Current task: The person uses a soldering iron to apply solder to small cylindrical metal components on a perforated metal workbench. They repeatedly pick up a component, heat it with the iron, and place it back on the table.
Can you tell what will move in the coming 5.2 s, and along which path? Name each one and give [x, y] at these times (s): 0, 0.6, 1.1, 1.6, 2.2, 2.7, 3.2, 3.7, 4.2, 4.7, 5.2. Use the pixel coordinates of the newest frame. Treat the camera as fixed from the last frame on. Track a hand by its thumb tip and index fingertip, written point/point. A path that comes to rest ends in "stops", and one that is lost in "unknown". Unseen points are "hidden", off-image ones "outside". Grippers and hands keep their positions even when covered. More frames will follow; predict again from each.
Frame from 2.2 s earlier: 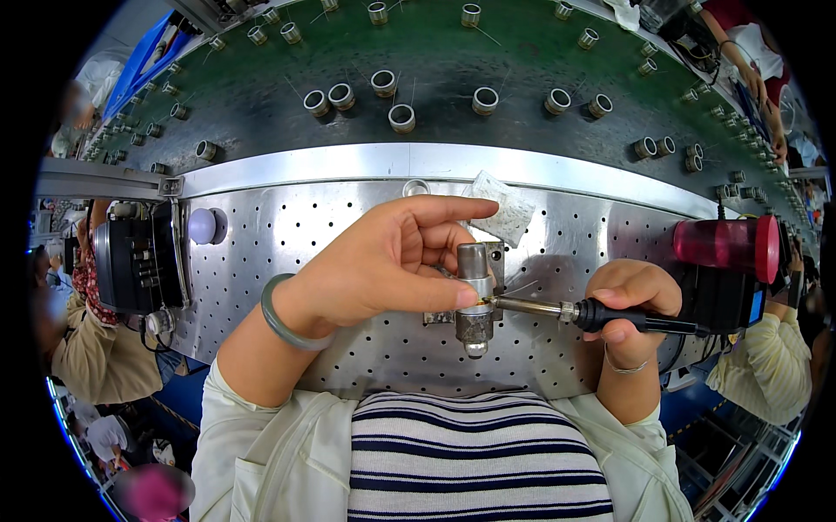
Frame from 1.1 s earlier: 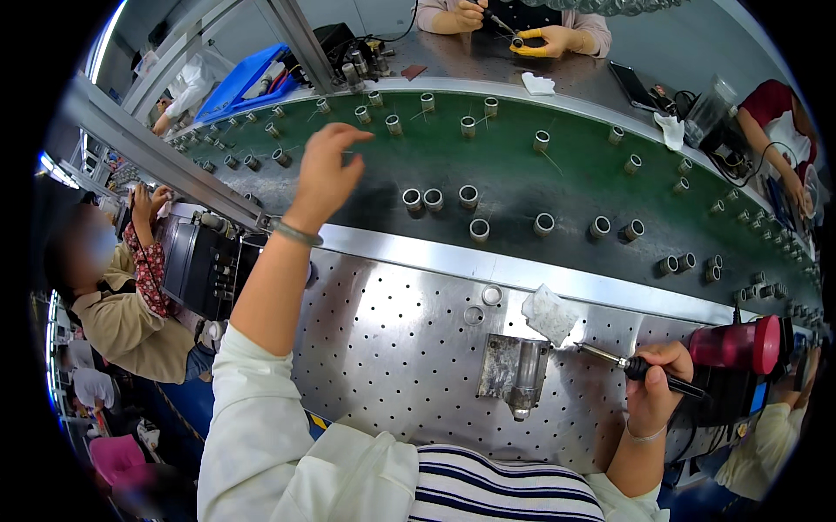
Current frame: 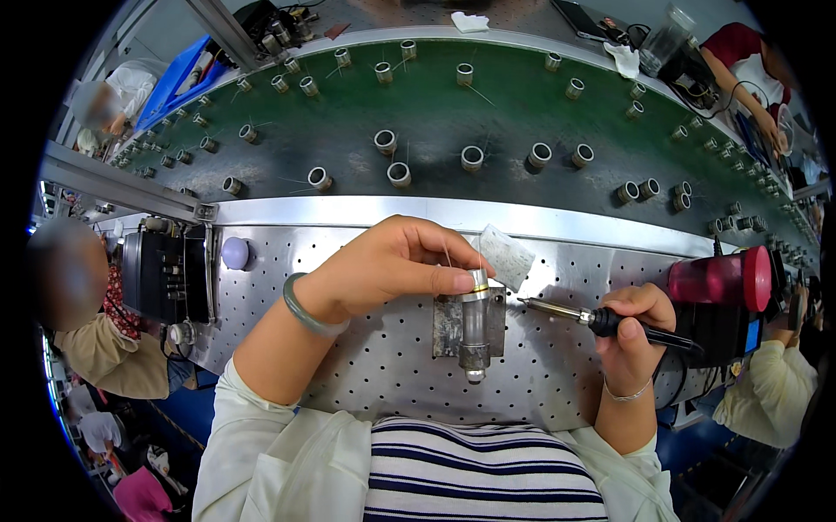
black-handled soldering iron: [605, 321] [579, 349] [578, 349] [579, 351] [593, 343] [584, 344] [580, 344] [583, 346] [603, 336] [606, 321] [612, 321]
small metal cylinder with wire leads: [475, 283] [478, 329] [478, 328] [478, 328] [478, 327] [480, 327] [480, 326] [480, 325] [479, 296] [261, 127] [271, 128]
small metal cylinder with wire leads: [385, 142] [385, 142] [385, 142] [385, 142] [385, 142] [385, 142] [385, 142] [385, 142] [385, 142] [385, 142] [364, 130]
left hand: [467, 295]/[486, 275] [471, 342]/[487, 309] [466, 346]/[469, 328] [470, 333]/[505, 265] [470, 333]/[501, 255] [472, 337]/[500, 261] unknown
right hand: [624, 322]/[617, 310] [589, 356]/[592, 332] [582, 363]/[589, 336] [578, 366]/[588, 338] [599, 355]/[603, 330] [587, 359]/[595, 330] [583, 358]/[590, 331] [584, 364]/[592, 333] [619, 343]/[617, 320] [619, 326]/[618, 306] [625, 326]/[622, 308]

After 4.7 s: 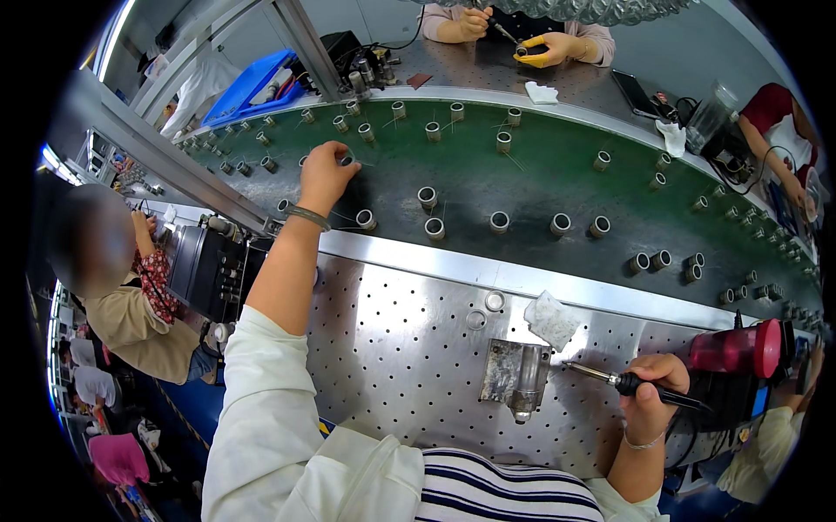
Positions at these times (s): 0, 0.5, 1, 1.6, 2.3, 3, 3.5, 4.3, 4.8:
black-handled soldering iron: [630, 384] [634, 384] [627, 392] [611, 400] [610, 401] [611, 405] [625, 397] [620, 399] [618, 400]
small metal cylinder with wire leads: [427, 198] [446, 191] [527, 379] [533, 376] [534, 376] [535, 377] [536, 375] [541, 376] [543, 374]
left hand: [352, 164]/[348, 143] [448, 207]/[450, 182] [524, 379]/[549, 347] [521, 383]/[527, 369] [523, 382]/[542, 359] [532, 379]/[560, 328] [527, 379]/[559, 320] [534, 384]/[562, 325] [536, 384]/[562, 323]
right hand: [640, 387]/[641, 372] [644, 388]/[644, 374] [638, 394]/[639, 381] [615, 409]/[623, 390] [612, 412]/[621, 390] [609, 416]/[621, 394] [633, 405]/[637, 387] [623, 410]/[630, 388] [618, 410]/[627, 389]

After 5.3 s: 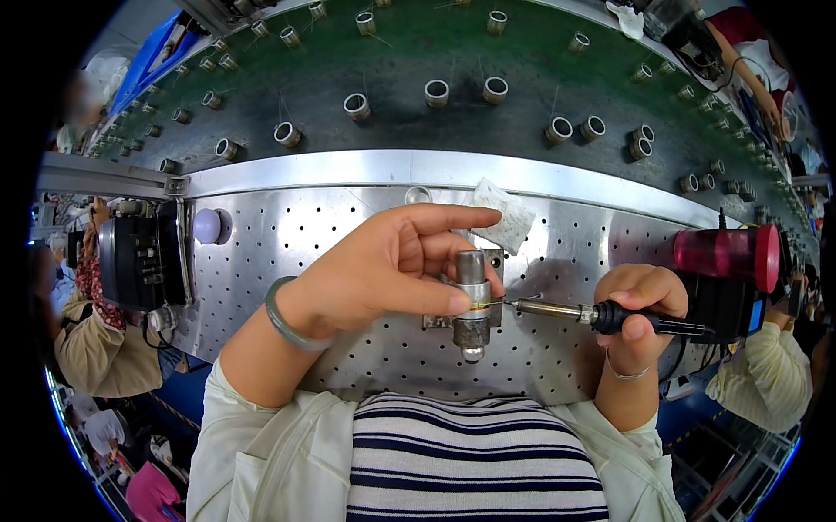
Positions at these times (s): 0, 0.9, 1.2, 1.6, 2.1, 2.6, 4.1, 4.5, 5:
black-handled soldering iron: [609, 316] [625, 297] [625, 296] [622, 311] [595, 324] [598, 323] [616, 318] [611, 317] [605, 320]
small metal cylinder with wire leads: [473, 298] [240, 86] stops
small metal cylinder with wire leads: [286, 134] [283, 135] [444, 219] [491, 289] [491, 296] [493, 298] [499, 297] stops
left hand: [470, 302]/[499, 217] [294, 140]/[279, 114] [419, 221]/[436, 184] [476, 292]/[513, 239] [481, 312]/[498, 250] [474, 318]/[475, 301] [486, 302]/[511, 222] [492, 304]/[514, 224] [493, 305]/[516, 224]
right hand: [626, 331]/[627, 301] [645, 302]/[637, 282] [645, 301]/[638, 283] [635, 315]/[635, 294] [602, 334]/[609, 309] [601, 338]/[611, 309] [626, 329]/[628, 303] [617, 328]/[623, 302] [606, 337]/[617, 308]

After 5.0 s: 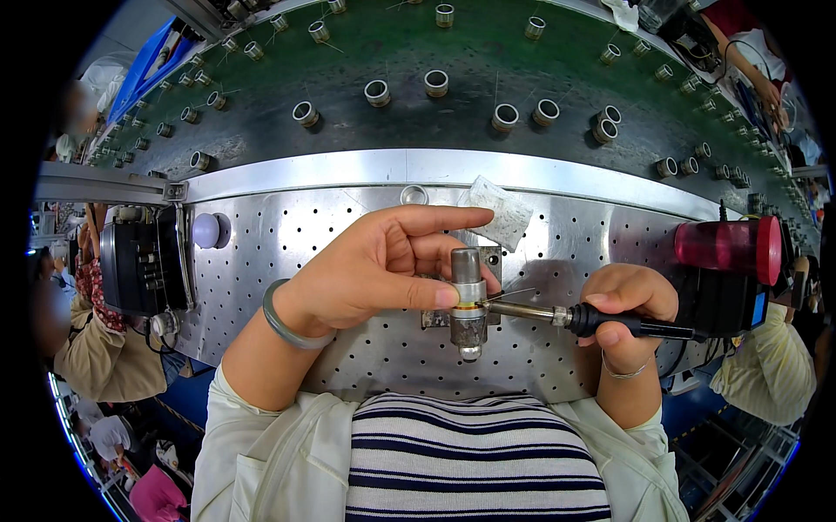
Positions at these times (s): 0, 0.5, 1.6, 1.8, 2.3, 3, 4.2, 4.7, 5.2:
black-handled soldering iron: [585, 318] [588, 318] [590, 318] [588, 318] [624, 296] [619, 285] [601, 314] [595, 317] [592, 316]
small metal cylinder with wire leads: [469, 296] [470, 296] [477, 296] [477, 295] [397, 130] [235, 91] stops
small metal cylinder with wire leads: [306, 114] [306, 114] [306, 114] [306, 114] [306, 114] [279, 131] [496, 286] stops
left hand: [459, 306]/[487, 220] [464, 310]/[490, 220] [473, 305]/[496, 214] [480, 306]/[497, 214] [394, 142]/[399, 80] [299, 134]/[293, 118] [479, 294]/[499, 246] [476, 312]/[475, 291] [471, 314]/[471, 292]
right hand: [587, 336]/[599, 305] [590, 338]/[601, 304] [590, 333]/[601, 304] [591, 333]/[602, 306] [644, 304]/[638, 281] [639, 287]/[631, 270] [610, 322]/[616, 297] [597, 332]/[608, 301] [594, 333]/[606, 301]

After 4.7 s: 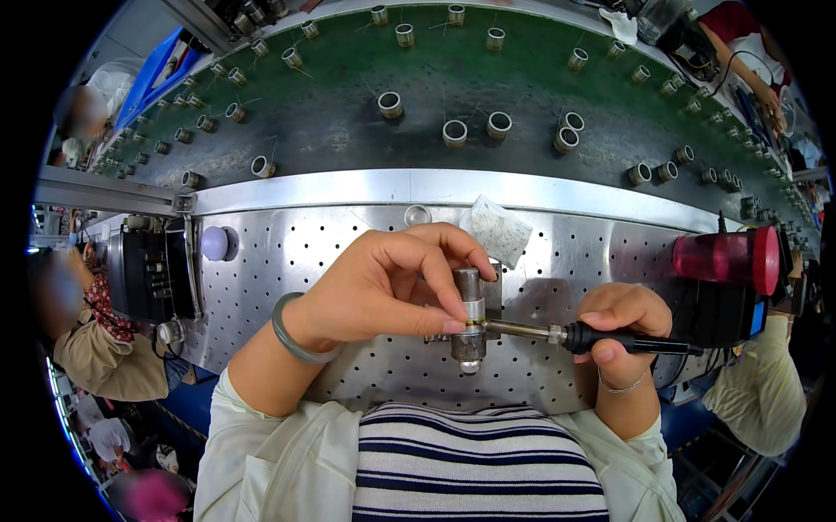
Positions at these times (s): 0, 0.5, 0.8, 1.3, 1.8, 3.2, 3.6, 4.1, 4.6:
small metal cylinder with wire leads: [469, 315] [468, 314] [470, 313] [469, 314] [469, 313] [476, 313] [479, 311] [482, 311] [488, 310]
left hand: [458, 334]/[456, 315] [454, 336]/[453, 316] [454, 334]/[456, 313] [463, 312]/[496, 229] [463, 312]/[495, 230] [473, 324]/[502, 239] [473, 323]/[502, 237] [480, 322]/[505, 236] [485, 322]/[508, 235]

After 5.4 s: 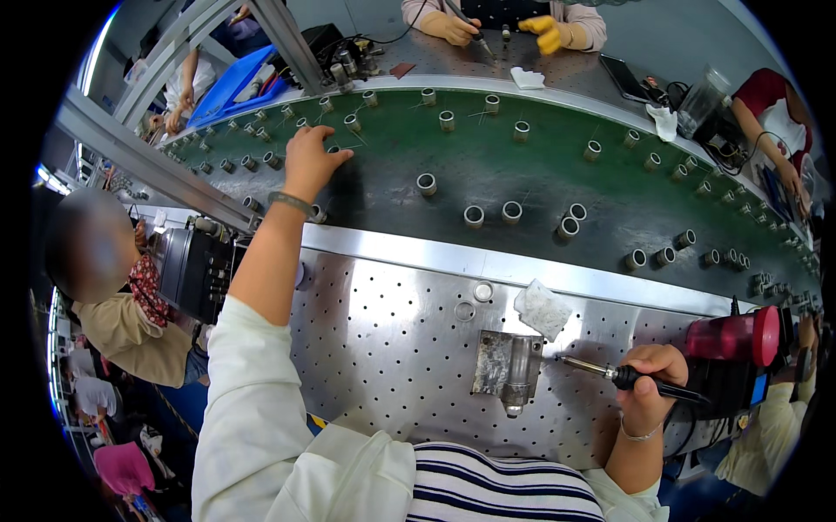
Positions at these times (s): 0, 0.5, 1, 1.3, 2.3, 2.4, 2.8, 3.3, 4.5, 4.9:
black-handled soldering iron: [627, 377] [631, 378] [632, 375] [634, 378] [617, 390] [612, 393] [618, 386] [605, 397] stops
small metal cylinder with wire leads: [426, 184] [416, 186] [497, 308] [530, 334] [522, 369] [520, 370] [523, 372] [527, 372] [532, 370] [534, 371]
left hand: [340, 148]/[332, 131] [423, 199]/[422, 178] [489, 320]/[507, 294] [518, 350]/[548, 330] [518, 371]/[550, 325] [516, 374]/[548, 329] [525, 376]/[553, 339] [522, 381]/[531, 364] [525, 372]/[555, 333] [530, 376]/[562, 320]
right hand: [640, 381]/[639, 367] [642, 382]/[643, 366] [642, 377]/[643, 365] [651, 384]/[649, 368] [627, 395]/[628, 380] [621, 397]/[623, 382] [623, 396]/[628, 375] [606, 407]/[617, 386] stops

